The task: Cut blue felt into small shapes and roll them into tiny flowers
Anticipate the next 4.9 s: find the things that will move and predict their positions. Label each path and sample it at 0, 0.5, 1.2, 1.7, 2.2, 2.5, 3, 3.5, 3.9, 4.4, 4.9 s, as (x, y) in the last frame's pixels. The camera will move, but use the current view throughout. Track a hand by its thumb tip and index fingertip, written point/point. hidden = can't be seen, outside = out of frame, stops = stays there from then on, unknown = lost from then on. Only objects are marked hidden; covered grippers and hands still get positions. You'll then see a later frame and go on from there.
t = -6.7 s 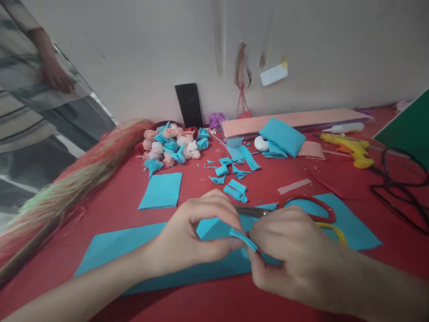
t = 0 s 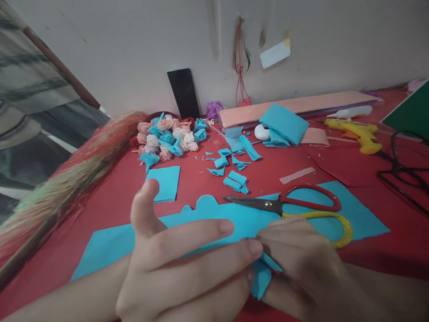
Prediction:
small folded blue felt piece: (263, 271) (265, 265) (252, 264) (251, 254) (249, 250) (244, 262) (242, 267) (246, 263) (249, 265) (246, 259) (245, 255)
right hand: (246, 266)/(272, 287) (255, 253)/(287, 281) (254, 264)/(259, 287) (253, 256)/(265, 284) (251, 252)/(263, 279) (256, 260)/(265, 284) (261, 271)/(265, 288) (255, 266)/(267, 289) (258, 266)/(269, 283) (254, 265)/(251, 282) (253, 261)/(255, 281)

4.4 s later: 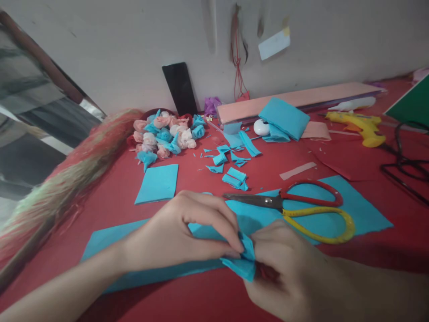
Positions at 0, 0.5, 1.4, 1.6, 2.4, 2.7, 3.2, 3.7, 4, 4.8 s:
small folded blue felt piece: (244, 259) (243, 255) (243, 254) (244, 253) (246, 254) (246, 255) (245, 258) (244, 237) (237, 213) (242, 239)
left hand: (236, 254)/(247, 263) (233, 246)/(241, 255) (220, 239)/(240, 257) (233, 255)/(253, 259) (237, 253)/(261, 256) (238, 255)/(260, 255) (240, 261)/(260, 257) (232, 228)/(251, 234) (223, 206)/(233, 179) (238, 240)/(245, 244)
right hand: (253, 264)/(250, 282) (252, 260)/(254, 281) (252, 258)/(255, 282) (251, 260)/(248, 278) (254, 261)/(250, 278) (256, 267)/(257, 287) (253, 260)/(257, 282) (246, 253)/(268, 279) (237, 237)/(238, 256) (242, 256)/(246, 276)

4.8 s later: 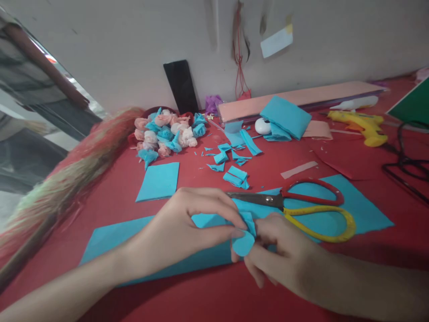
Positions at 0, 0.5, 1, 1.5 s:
small folded blue felt piece: (244, 235) (241, 223) (248, 218) (244, 226)
left hand: (241, 236)/(248, 240) (244, 235)/(253, 200) (242, 221)/(252, 232) (248, 233)/(246, 245)
right hand: (244, 252)/(248, 272) (237, 239)/(238, 270) (232, 241)/(250, 258) (243, 215)/(267, 242)

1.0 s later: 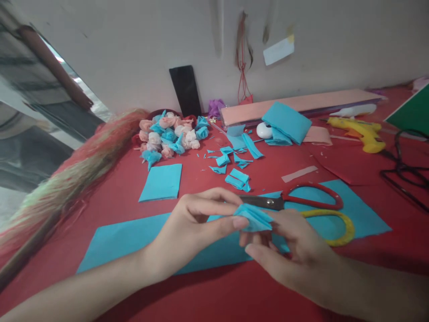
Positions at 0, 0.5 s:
small folded blue felt piece: (253, 218) (249, 226)
left hand: (248, 220)/(258, 231) (253, 233)/(251, 243)
right hand: (237, 240)/(254, 257) (248, 216)/(271, 241)

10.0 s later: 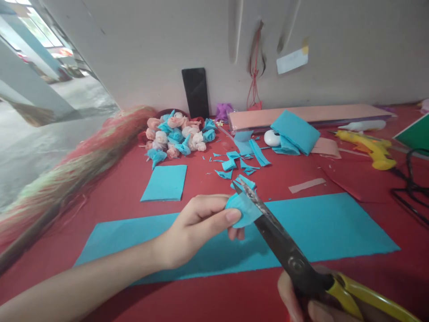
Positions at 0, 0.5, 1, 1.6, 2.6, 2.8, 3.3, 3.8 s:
small folded blue felt piece: (244, 210) (244, 214) (238, 196) (260, 238) (257, 222) (254, 219) (254, 222) (256, 229)
left hand: (242, 212)/(232, 246) (244, 217)/(228, 247) (235, 198)/(228, 224) (260, 254)/(254, 261) (252, 229)/(255, 219) (249, 226)/(252, 215) (252, 232)/(253, 219) (250, 228)/(254, 230)

